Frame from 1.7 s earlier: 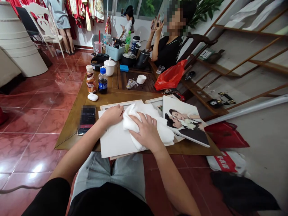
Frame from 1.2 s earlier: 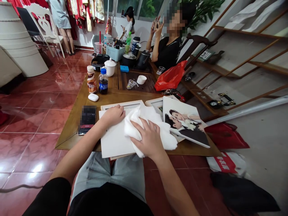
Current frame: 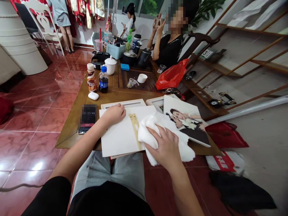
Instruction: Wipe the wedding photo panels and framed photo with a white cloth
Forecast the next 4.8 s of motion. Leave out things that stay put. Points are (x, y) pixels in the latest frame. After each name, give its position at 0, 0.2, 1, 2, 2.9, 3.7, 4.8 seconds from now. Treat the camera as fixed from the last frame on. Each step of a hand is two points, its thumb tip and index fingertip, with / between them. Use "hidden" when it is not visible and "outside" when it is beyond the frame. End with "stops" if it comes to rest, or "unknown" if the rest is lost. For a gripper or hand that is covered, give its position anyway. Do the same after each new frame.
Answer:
white cloth: (164, 137) (164, 136) (166, 138) (146, 115) (153, 132) (154, 133) (160, 127)
right hand: (146, 139)/(146, 127) (145, 136)/(145, 125) (147, 136)/(149, 125) (131, 120)/(129, 109) (134, 141)/(132, 126) (135, 140)/(135, 125) (141, 127)/(142, 117)

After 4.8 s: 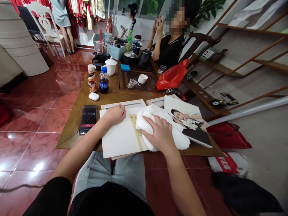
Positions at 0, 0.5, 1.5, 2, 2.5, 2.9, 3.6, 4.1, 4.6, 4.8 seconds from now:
white cloth: (161, 127) (164, 131) (147, 118) (156, 142) (147, 118) (158, 118) (146, 143) (139, 142) (159, 137) (138, 134)
right hand: (142, 128)/(143, 118) (145, 131)/(147, 120) (134, 126)/(130, 116) (140, 152)/(135, 136) (130, 121)/(129, 110) (142, 120)/(142, 111) (125, 157)/(122, 138) (120, 159)/(118, 139) (141, 138)/(140, 127) (118, 146)/(116, 130)

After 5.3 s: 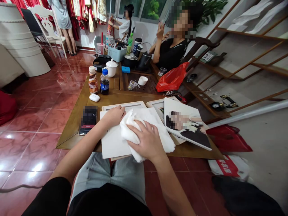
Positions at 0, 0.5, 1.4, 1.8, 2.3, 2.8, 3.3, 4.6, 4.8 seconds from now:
white cloth: (145, 134) (145, 120) (160, 143) (154, 118) (166, 140) (159, 118) (171, 139) (146, 120) (147, 125)
right hand: (126, 140)/(125, 126) (129, 123)/(129, 114) (143, 149)/(139, 134) (138, 119)/(139, 110) (148, 145)/(147, 132) (144, 117)/(145, 109) (154, 139)/(154, 128) (130, 123)/(129, 113) (131, 132)/(129, 120)

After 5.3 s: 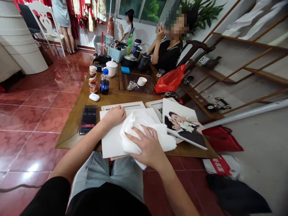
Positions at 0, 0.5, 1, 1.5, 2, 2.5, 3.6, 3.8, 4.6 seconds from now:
white cloth: (146, 137) (128, 142) (152, 143) (144, 122) (153, 140) (152, 119) (157, 120) (162, 127) (160, 119)
right hand: (127, 151)/(124, 134) (109, 164)/(107, 140) (134, 149)/(133, 133) (128, 126)/(128, 114) (136, 148)/(135, 132) (137, 120)/(137, 111) (143, 119)/(145, 111) (146, 126)/(147, 117) (146, 117)/(148, 109)

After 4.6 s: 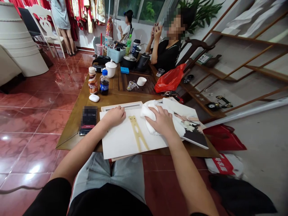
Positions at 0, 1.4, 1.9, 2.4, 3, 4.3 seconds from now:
white cloth: (160, 119) (156, 143) (145, 120) (151, 135) (145, 137) (126, 144)
right hand: (146, 116)/(148, 109) (137, 150)/(135, 134) (130, 123)/(130, 112) (134, 144)/(131, 129) (125, 148)/(124, 132) (109, 168)/(104, 144)

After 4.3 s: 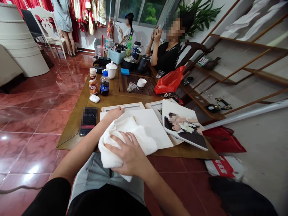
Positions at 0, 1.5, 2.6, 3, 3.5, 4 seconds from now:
white cloth: (126, 145) (149, 119) (162, 127) (162, 124) (181, 146) (188, 125)
right hand: (109, 168)/(104, 144) (133, 119)/(133, 110) (145, 127)/(146, 117) (146, 123)/(147, 114) (166, 148)/(166, 138) (171, 122)/(173, 114)

